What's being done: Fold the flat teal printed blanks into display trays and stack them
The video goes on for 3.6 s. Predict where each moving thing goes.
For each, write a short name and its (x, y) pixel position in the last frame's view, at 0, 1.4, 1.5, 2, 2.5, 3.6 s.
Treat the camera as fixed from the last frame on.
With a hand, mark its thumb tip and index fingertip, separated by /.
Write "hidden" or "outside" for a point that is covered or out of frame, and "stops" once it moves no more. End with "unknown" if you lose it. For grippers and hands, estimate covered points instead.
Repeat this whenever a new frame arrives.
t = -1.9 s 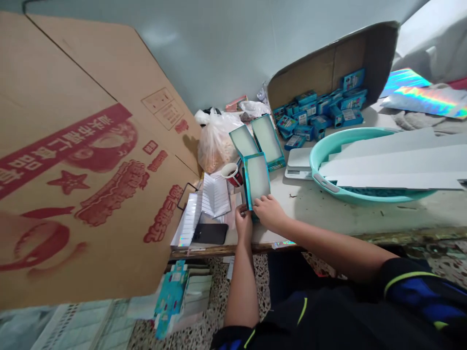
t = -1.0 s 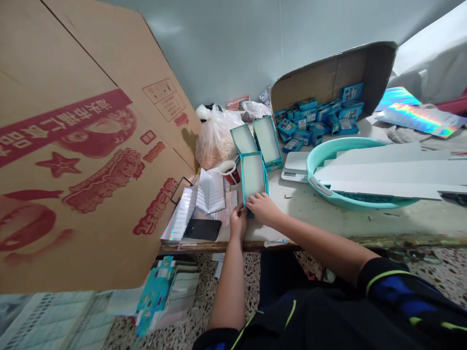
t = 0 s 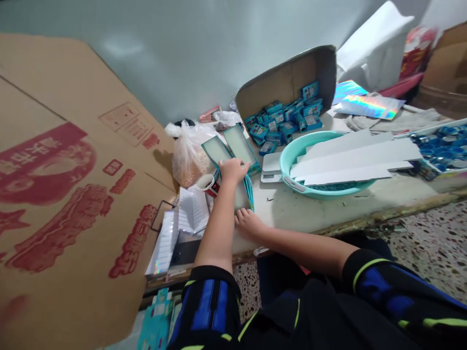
stack of nested teal display trays: (242, 193) (249, 190) stops
left hand: (248, 160)/(243, 161) (254, 166)/(252, 167) stops
right hand: (238, 224)/(238, 222) (260, 194)/(260, 182) (261, 193)/(264, 181) (255, 191)/(252, 185) (258, 188)/(255, 178) (253, 190)/(248, 180)

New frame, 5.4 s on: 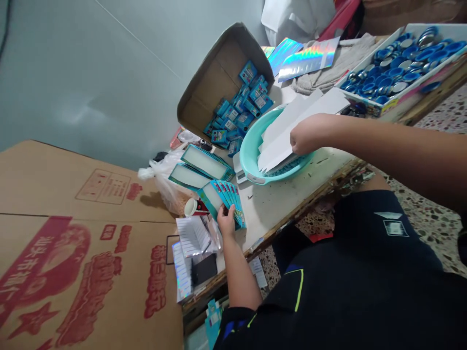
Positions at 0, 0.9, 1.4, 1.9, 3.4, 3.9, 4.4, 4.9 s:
teal printed tray blank: hidden (296, 129) (189, 122) (238, 200) (253, 202) (256, 230) (261, 216) (264, 213)
left hand: (233, 205)/(230, 200) (230, 208)/(227, 204) (207, 235)/(193, 217) unknown

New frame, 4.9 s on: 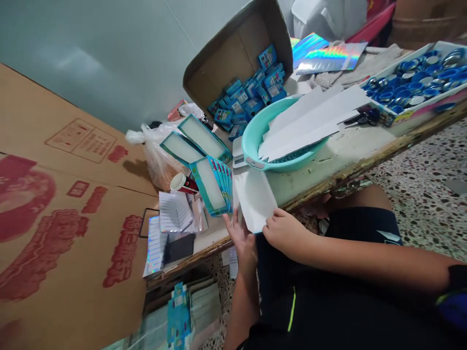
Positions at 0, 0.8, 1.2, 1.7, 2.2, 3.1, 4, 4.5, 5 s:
teal printed tray blank: (255, 199) (224, 213) (263, 203) (266, 206) (268, 198) hidden (260, 207) (274, 202) (258, 204)
right hand: (271, 235)/(270, 237) (256, 255)/(255, 253) (303, 207)/(286, 199) (287, 217)/(280, 204) (287, 212)/(289, 206) (258, 238)/(253, 186) (270, 220)/(275, 210) (278, 220)/(280, 214) (275, 219)/(269, 207)

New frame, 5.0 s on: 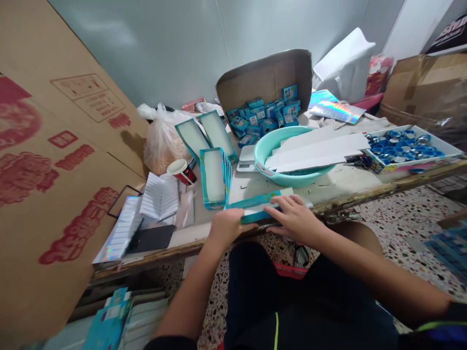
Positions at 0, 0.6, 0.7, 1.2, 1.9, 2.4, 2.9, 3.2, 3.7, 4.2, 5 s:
stack of nested teal display trays: (215, 177) (215, 177) (215, 177) (215, 177) (215, 177) (215, 177) (215, 177) (217, 182) (217, 183) (228, 186) (235, 180)
teal printed tray blank: (259, 206) (281, 225) (282, 237) (293, 246) (303, 238) (285, 255) (293, 258) (211, 154) (226, 166) (231, 169) (238, 162)
left hand: (255, 227)/(241, 226) (277, 227)/(262, 200) (275, 222)/(264, 200) (277, 219)/(272, 217) (283, 242)/(274, 227) (275, 247)/(281, 240) (211, 202)/(200, 200) (216, 198)/(213, 199) (234, 207)/(229, 213) (214, 154)/(215, 149) (219, 169)/(221, 166)
right hand: (274, 224)/(272, 210) (294, 207)/(285, 189) (289, 212)/(276, 203) (288, 218)/(292, 217) (299, 240)/(304, 251) (276, 273)/(274, 266) (303, 270)/(287, 248) (219, 199)/(219, 202) (231, 198)/(237, 197) (238, 196)/(245, 199) (241, 198)/(252, 201)

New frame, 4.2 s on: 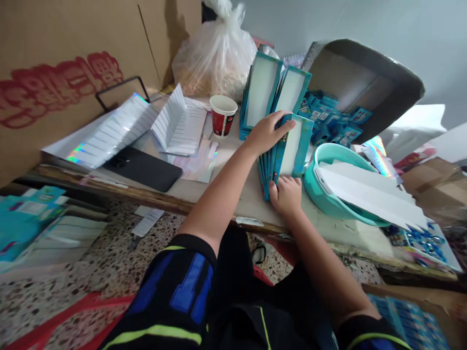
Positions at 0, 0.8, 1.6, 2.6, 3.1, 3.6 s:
stack of nested teal display trays: (270, 165) (276, 163) (280, 163) (259, 149) (253, 149) (254, 151)
teal printed tray blank: (292, 151) (302, 148) (306, 151) (258, 142) (252, 142) (254, 143)
teal printed tray blank: (369, 194) (369, 194) (369, 194) (361, 184) (364, 187) (366, 186)
left hand: (297, 121)/(293, 115) (264, 137)/(267, 136) (266, 150)/(274, 138) (263, 123)/(269, 116) (255, 118)/(260, 110) (263, 125)/(259, 116)
right hand: (272, 182)/(274, 189) (280, 188)/(289, 198) (285, 188)/(288, 196) (370, 204)/(363, 201) (387, 214)/(367, 205) (378, 207)/(369, 207)

